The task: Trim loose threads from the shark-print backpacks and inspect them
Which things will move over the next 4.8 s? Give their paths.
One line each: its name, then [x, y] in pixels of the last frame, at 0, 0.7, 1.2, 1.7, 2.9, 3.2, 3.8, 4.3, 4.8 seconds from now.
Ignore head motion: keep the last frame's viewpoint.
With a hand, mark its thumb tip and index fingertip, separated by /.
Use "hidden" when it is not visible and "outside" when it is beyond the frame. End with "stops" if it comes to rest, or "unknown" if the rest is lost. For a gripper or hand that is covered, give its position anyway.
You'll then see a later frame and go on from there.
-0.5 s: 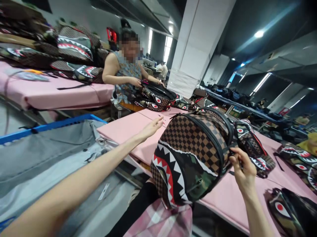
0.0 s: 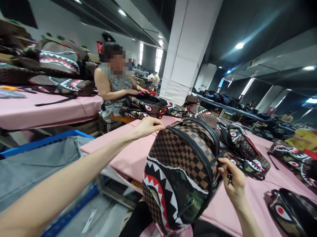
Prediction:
checkered shark-print backpack: [181, 172] [195, 177] [192, 177] [186, 177] [193, 174] [193, 175] [192, 174] [193, 172] [192, 171]
small black thread snips: [229, 176] [219, 170] [221, 165] [213, 183] [224, 156] [215, 148] [222, 148] stops
left hand: [165, 127]/[164, 129] [206, 170]/[202, 175] [200, 148]/[195, 149] [197, 145]/[199, 145] [212, 149]/[199, 147] [212, 148]/[200, 148] [203, 145]/[201, 145] [204, 137]/[197, 139] [206, 137]/[196, 136]
right hand: [220, 168]/[218, 161] [212, 161]/[210, 155] [213, 159]/[212, 149] [214, 175]/[215, 160] [217, 164]/[212, 159] [210, 154]/[209, 157] [213, 154]/[212, 156] stops

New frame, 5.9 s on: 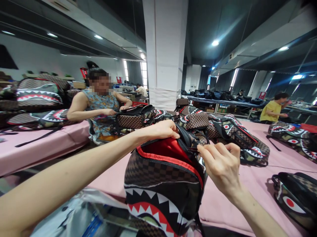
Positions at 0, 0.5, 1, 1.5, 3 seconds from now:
checkered shark-print backpack: [164, 181] [162, 182] [161, 183] [165, 181] [169, 171]
small black thread snips: [195, 149] [195, 149] [193, 150] [206, 159] [214, 146]
left hand: [180, 138]/[172, 140] [180, 137]/[173, 138] [179, 137]/[172, 139] [181, 137]/[173, 139] [167, 142]/[168, 143]
right hand: [204, 150]/[199, 147] [204, 150]/[199, 147] [203, 152]/[198, 149] [197, 161]/[199, 161] [204, 153]/[206, 153]

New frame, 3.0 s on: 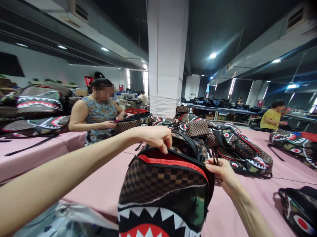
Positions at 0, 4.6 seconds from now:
small black thread snips: [215, 159] [204, 180]
left hand: [165, 154]/[166, 155] [172, 132]/[166, 136]
right hand: [204, 166]/[206, 166] [198, 178]/[197, 168]

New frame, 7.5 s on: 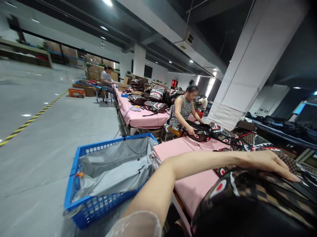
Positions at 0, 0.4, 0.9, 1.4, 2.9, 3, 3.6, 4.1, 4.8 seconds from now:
checkered shark-print backpack: [253, 205] [292, 233] outside outside outside outside outside outside outside
left hand: [309, 180]/[284, 180] outside outside outside outside [309, 175]/[292, 176] [286, 176]/[268, 179] [303, 195]/[274, 194] [286, 236]/outside

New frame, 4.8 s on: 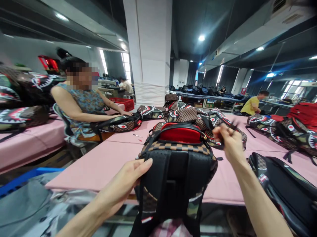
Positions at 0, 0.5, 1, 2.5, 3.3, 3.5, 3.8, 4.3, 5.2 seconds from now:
checkered shark-print backpack: [176, 174] [181, 190] [164, 202] [166, 177] [169, 169] stops
small black thread snips: [232, 128] [252, 160] [186, 181] [196, 150] [200, 159] [201, 153] [192, 148] stops
left hand: [156, 159]/[158, 171] [152, 149]/[169, 153] [158, 171]/[167, 175] unknown
right hand: [219, 128]/[213, 137] [232, 150]/[229, 159] [178, 179]/[182, 183] [191, 151]/[191, 149] [196, 158]/[195, 161] [197, 151]/[198, 148] [191, 149]/[192, 149] stops

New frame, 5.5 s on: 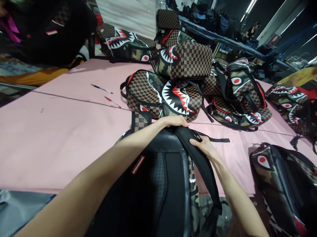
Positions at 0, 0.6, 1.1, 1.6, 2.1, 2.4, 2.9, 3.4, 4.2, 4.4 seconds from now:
checkered shark-print backpack: [151, 179] [150, 181] [147, 190] [149, 184] [151, 179] [151, 177] [151, 173] [151, 173] [143, 170] [143, 172]
small black thread snips: [197, 136] [213, 157] [219, 173] [193, 135] [193, 132] [186, 133] [191, 129] [204, 123] [190, 129] [177, 128]
left hand: [193, 126]/[184, 128] [184, 121]/[179, 127] [186, 126]/[183, 129] unknown
right hand: [190, 140]/[191, 137] [206, 163]/[205, 164] [213, 171]/[210, 166] [196, 137]/[196, 135] [194, 134]/[194, 131] [191, 132]/[182, 129] [191, 128]/[189, 129] [194, 123]/[194, 127] [178, 133]/[177, 128] [174, 130]/[171, 127]

